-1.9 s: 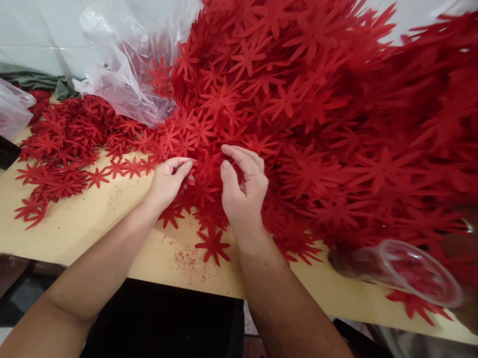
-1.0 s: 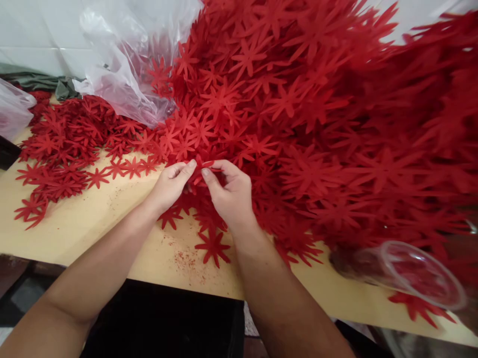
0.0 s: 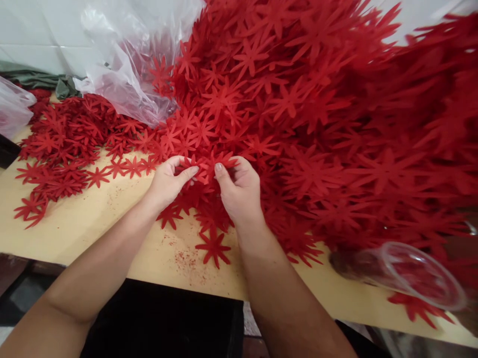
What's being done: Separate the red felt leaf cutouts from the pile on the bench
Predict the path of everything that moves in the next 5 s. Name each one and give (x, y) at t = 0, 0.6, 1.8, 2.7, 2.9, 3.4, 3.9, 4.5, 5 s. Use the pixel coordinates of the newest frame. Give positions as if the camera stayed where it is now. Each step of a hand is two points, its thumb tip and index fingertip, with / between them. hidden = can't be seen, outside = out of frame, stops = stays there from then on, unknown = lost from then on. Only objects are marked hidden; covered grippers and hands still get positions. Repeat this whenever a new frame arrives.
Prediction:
thin stack of red felt leaf cutouts: (205, 168) (204, 169) (197, 172) (197, 166) (199, 168) (199, 170) (141, 148) hidden hidden
left hand: (200, 168)/(192, 168) (203, 168)/(196, 169) (201, 166)/(193, 171) (190, 163)/(184, 162) (192, 166)/(187, 164) (198, 170)/(195, 170) (142, 151)/(144, 144) (125, 144)/(115, 136) unknown
right hand: (214, 163)/(220, 169) (205, 167)/(211, 174) (198, 175)/(200, 169) (234, 167)/(235, 150) (219, 168)/(217, 155) (196, 174)/(200, 175) (206, 172)/(208, 179) (207, 181)/(199, 167) (215, 175)/(206, 172)

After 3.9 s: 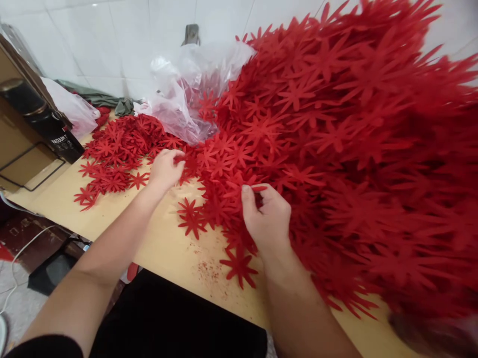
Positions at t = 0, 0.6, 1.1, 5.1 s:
left hand: (183, 161)/(185, 155) (166, 153)/(158, 145) unknown
right hand: (243, 188)/(244, 195) (244, 196)/(238, 182) (253, 191)/(244, 188) (330, 174)/(292, 150)

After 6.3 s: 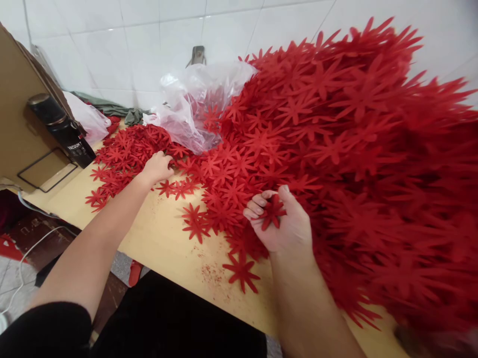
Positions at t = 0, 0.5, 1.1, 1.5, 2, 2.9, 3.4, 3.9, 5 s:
stack of red felt leaf cutouts: (273, 212) (271, 212) (271, 210) (267, 212) (267, 213) (264, 213) (262, 212) (258, 212) (250, 180)
left hand: (172, 169)/(172, 162) (139, 134)/(141, 126) (165, 172)/(165, 159) (173, 186)/(175, 178) (173, 187)/(176, 172) (186, 177)/(186, 170) (179, 172)/(183, 170) (124, 131)/(127, 118) (254, 176)/(256, 178)
right hand: (280, 183)/(272, 199) (280, 182)/(268, 198) (292, 183)/(265, 192) (270, 191)/(262, 193) (268, 191)/(261, 195) (266, 193)/(258, 195) (261, 194)/(256, 195) (246, 193)/(247, 195) (275, 181)/(256, 172)

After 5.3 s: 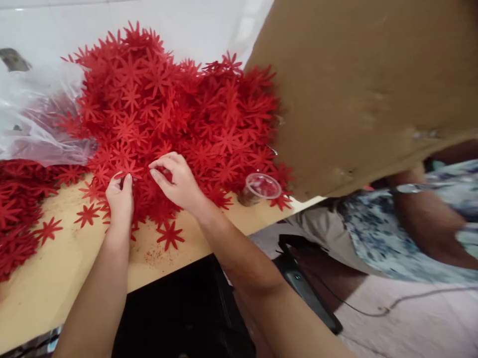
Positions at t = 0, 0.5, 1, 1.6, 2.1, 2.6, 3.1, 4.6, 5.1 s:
stack of red felt leaf cutouts: (127, 173) (131, 169) (135, 170) (141, 173) (128, 165) (111, 176) (112, 174) (115, 176) (125, 173)
left hand: (130, 173)/(131, 174) (134, 173)/(135, 172) (137, 172)/(136, 177) (142, 175)/(144, 181) (127, 172)/(127, 166) (108, 177)/(106, 178) (113, 180)/(109, 176) (109, 176)/(105, 182) (123, 176)/(125, 180)
right hand: (152, 171)/(149, 170) (254, 190)/(266, 172) (249, 174)/(257, 160) (144, 169)/(149, 170) (127, 155)/(140, 169) (119, 186)/(127, 180) (131, 163)/(143, 169) (117, 190)/(125, 185) (126, 170)/(142, 180)

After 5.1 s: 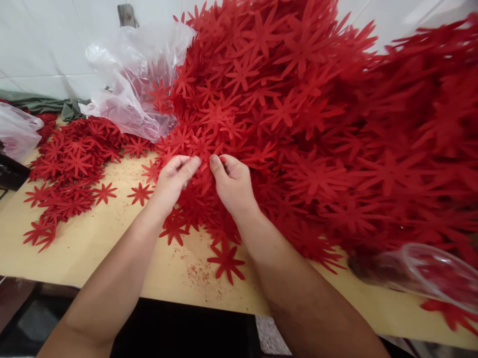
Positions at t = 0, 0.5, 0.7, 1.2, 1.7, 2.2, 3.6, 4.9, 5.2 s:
stack of red felt leaf cutouts: (203, 159) (198, 161) (192, 159) (206, 161) (202, 161) (196, 158) (195, 158) (194, 165) (203, 163)
left hand: (201, 162)/(198, 167) (189, 163)/(185, 166) (184, 161)/(180, 164) (209, 164)/(200, 163) (206, 163)/(196, 164) (192, 157)/(183, 165) (188, 150)/(182, 158) (189, 152)/(181, 166) (203, 159)/(195, 162)
right hand: (210, 155)/(217, 174) (231, 151)/(227, 149) (214, 159)/(210, 155) (208, 157)/(213, 169) (199, 163)/(190, 168) (194, 168)/(196, 168) (198, 168)/(204, 166) (191, 176)/(193, 164) (203, 159)/(210, 174)

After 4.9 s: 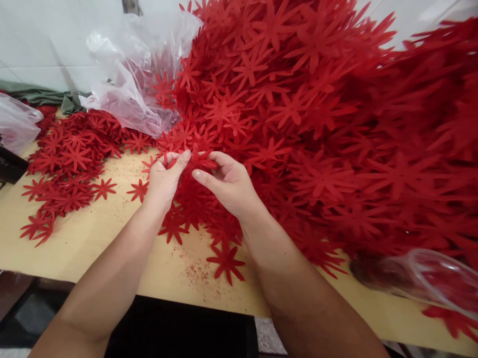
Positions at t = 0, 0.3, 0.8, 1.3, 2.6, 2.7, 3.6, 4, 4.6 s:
stack of red felt leaf cutouts: (196, 161) (205, 159) (205, 159) (201, 167) (190, 158) (194, 159) (200, 166) (184, 157) (201, 156)
left hand: (191, 148)/(183, 163) (206, 155)/(197, 158) (206, 164)/(199, 165) (209, 169)/(203, 170) (189, 150)/(175, 160) (196, 153)/(182, 159) (208, 165)/(200, 163) (187, 147)/(176, 149) (200, 156)/(192, 145)
right hand: (193, 173)/(195, 160) (206, 156)/(212, 172) (205, 158)/(206, 159) (220, 148)/(220, 161) (223, 146)/(230, 176) (221, 147)/(230, 175) (217, 153)/(220, 180) (227, 145)/(229, 158) (206, 159)/(206, 163)

